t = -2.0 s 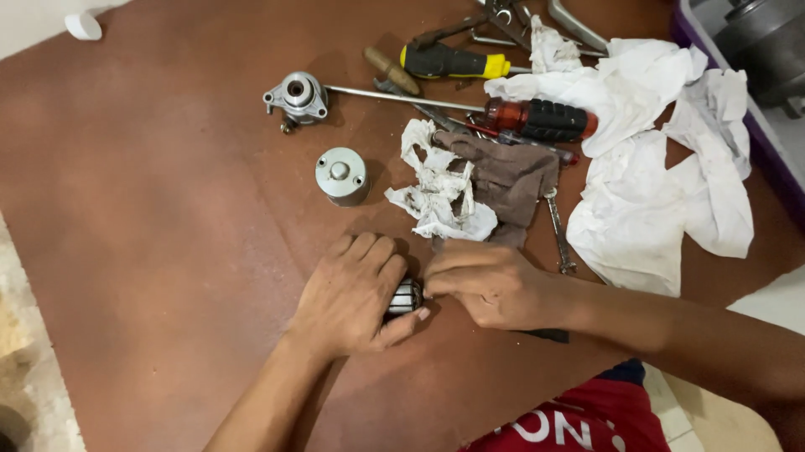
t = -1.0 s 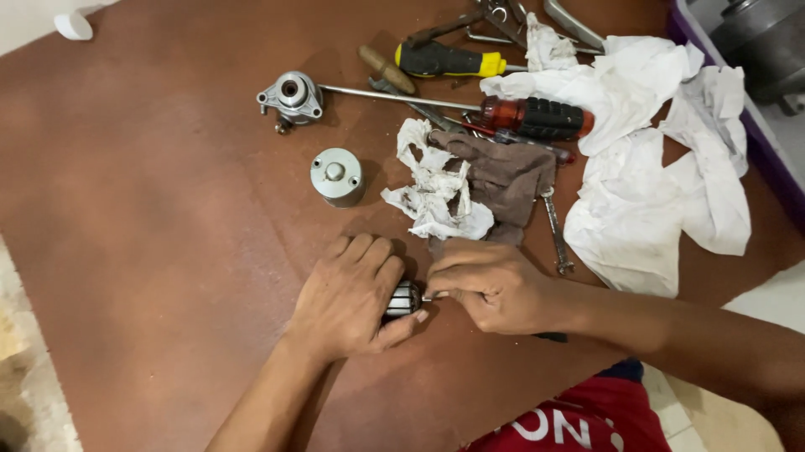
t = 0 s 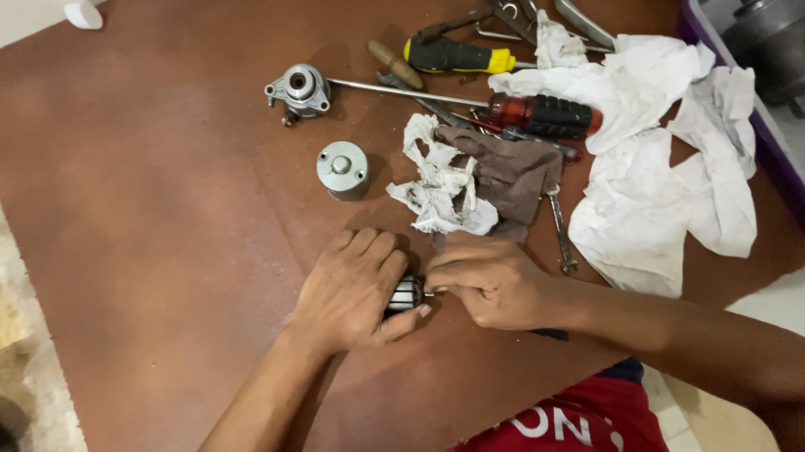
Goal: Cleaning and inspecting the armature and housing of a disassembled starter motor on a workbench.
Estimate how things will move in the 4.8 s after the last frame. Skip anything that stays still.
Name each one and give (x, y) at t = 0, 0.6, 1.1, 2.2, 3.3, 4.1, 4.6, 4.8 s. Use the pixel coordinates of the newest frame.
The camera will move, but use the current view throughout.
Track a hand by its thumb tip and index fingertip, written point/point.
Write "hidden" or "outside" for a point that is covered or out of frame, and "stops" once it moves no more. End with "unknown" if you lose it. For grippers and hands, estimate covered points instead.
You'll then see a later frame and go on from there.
small dark piece of sandpaper: (426, 280) hidden hidden (426, 283) (431, 258) (426, 271) (428, 277) (435, 272)
left hand: (428, 314)/(394, 273) (425, 312)/(389, 272) (423, 316)/(389, 272) (424, 317)/(389, 270) (433, 319)/(406, 255) (421, 299)/(408, 258) stops
right hand: (443, 271)/(418, 281) (440, 309)/(426, 304) (437, 312)/(423, 307) (441, 273)/(418, 287) (449, 261)/(437, 262) (450, 275)/(436, 280) (456, 276)/(433, 282) (462, 276)/(437, 284)

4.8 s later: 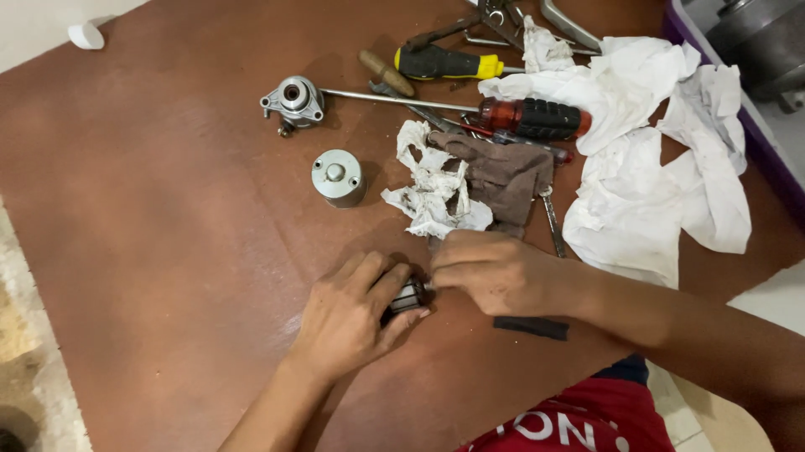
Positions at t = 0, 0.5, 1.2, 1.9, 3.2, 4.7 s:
starter motor armature: (405, 298) (405, 287) (405, 277) (407, 244) (433, 247) (406, 285)
torn dirty white tissue: (433, 188) (433, 188) (433, 188) (433, 188) (433, 188) (451, 185)
small dark piece of sandpaper: (436, 276) (453, 265) (471, 252) (477, 249) (474, 237) hidden
left hand: (423, 308)/(407, 264) (444, 320)/(389, 229) (377, 332)/(356, 279) (376, 302)/(353, 312) (441, 304)/(390, 302) (414, 301)/(408, 282)
right hand: (463, 280)/(438, 287) (460, 256)/(442, 254) (469, 236)/(458, 238) (481, 225)/(467, 233) (467, 230)/(460, 220) (475, 202)/(472, 198)

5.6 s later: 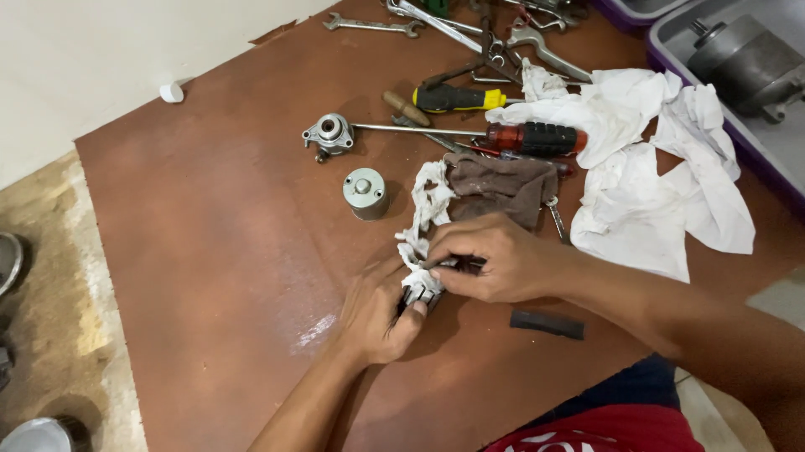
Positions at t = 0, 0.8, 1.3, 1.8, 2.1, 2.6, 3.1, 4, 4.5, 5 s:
starter motor armature: (419, 293) (412, 292) (414, 301) (413, 292) (408, 289) (410, 288) (409, 287) (406, 288) (356, 255) (362, 254)
silver cylindrical motor housing: (365, 193) (365, 193) (365, 193) (365, 193) (365, 193) (369, 198) (392, 201) (396, 211) stops
torn dirty white tissue: (425, 226) (433, 229) (428, 228) (445, 219) (438, 213) (452, 255) stops
left hand: (434, 305)/(413, 300) (418, 310)/(417, 289) (416, 313)/(421, 292) (411, 306)/(419, 288) (407, 302)/(416, 281) (409, 301)/(412, 290) (408, 300)/(410, 289) (407, 296)/(411, 289) (351, 261)/(375, 246) (347, 257)/(377, 254)
right hand: (432, 274)/(426, 270) (449, 234)/(436, 229) (441, 279)/(426, 276) (469, 200)/(450, 181) (451, 253)/(448, 247) (374, 228)/(355, 174) (395, 224)/(383, 172) (416, 227)/(405, 192) (386, 323)/(382, 263) (398, 295)/(395, 282)

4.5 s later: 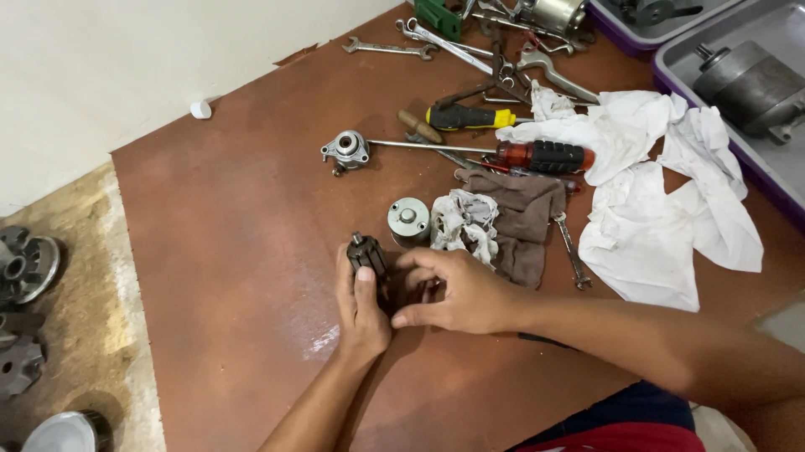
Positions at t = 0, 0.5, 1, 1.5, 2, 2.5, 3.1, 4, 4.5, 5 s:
starter motor armature: (369, 261) (375, 260) (370, 260) (415, 287) (416, 289) (362, 264) (396, 282) (418, 295) (425, 298) (419, 302)
torn dirty white tissue: (464, 225) (464, 225) (454, 238) (464, 214) stops
small dark piece of sandpaper: hidden hidden hidden (418, 261) (425, 264) (478, 287) (455, 223) (420, 265) (425, 261) (421, 278)
left hand: (364, 267)/(387, 253) (360, 262)/(389, 261) (356, 263)/(387, 261) (411, 293)/(431, 281) (412, 297)/(427, 289) (332, 249)/(378, 262) (377, 265)/(410, 296) (411, 287)/(426, 298) (412, 296)/(439, 294) (408, 311)/(424, 300)
right hand: (397, 328)/(393, 270) (409, 302)/(406, 289) (460, 225)/(462, 219) (428, 269)/(414, 262) (426, 261)/(424, 258) (482, 300)/(479, 283) (465, 219)/(453, 213) (422, 272)/(427, 271) (420, 275)/(431, 279) (426, 278)/(422, 283)

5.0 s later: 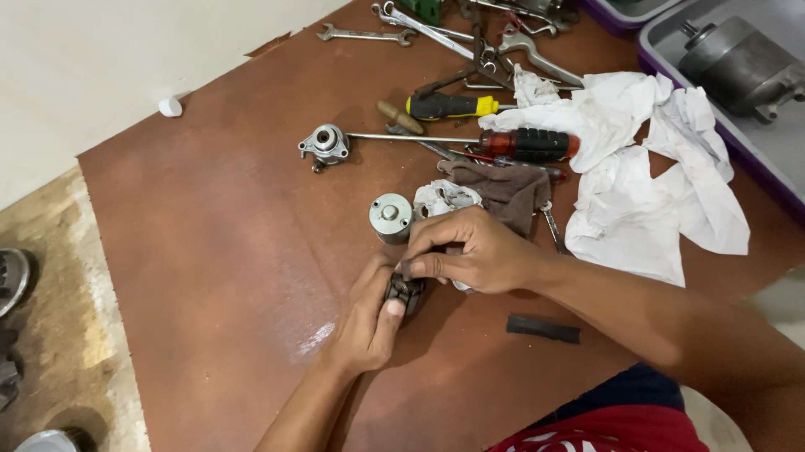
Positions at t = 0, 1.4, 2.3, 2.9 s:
starter motor armature: (404, 293) (382, 275) (378, 277) (377, 278)
small dark piece of sandpaper: (405, 267) (394, 247) stops
left hand: (392, 302)/(410, 290) (363, 276)/(406, 265) (358, 272)/(392, 280) (357, 273)/(394, 280)
right hand: (410, 267)/(406, 273) (408, 258)/(395, 244) (407, 263)/(397, 259) (399, 259)/(390, 256)

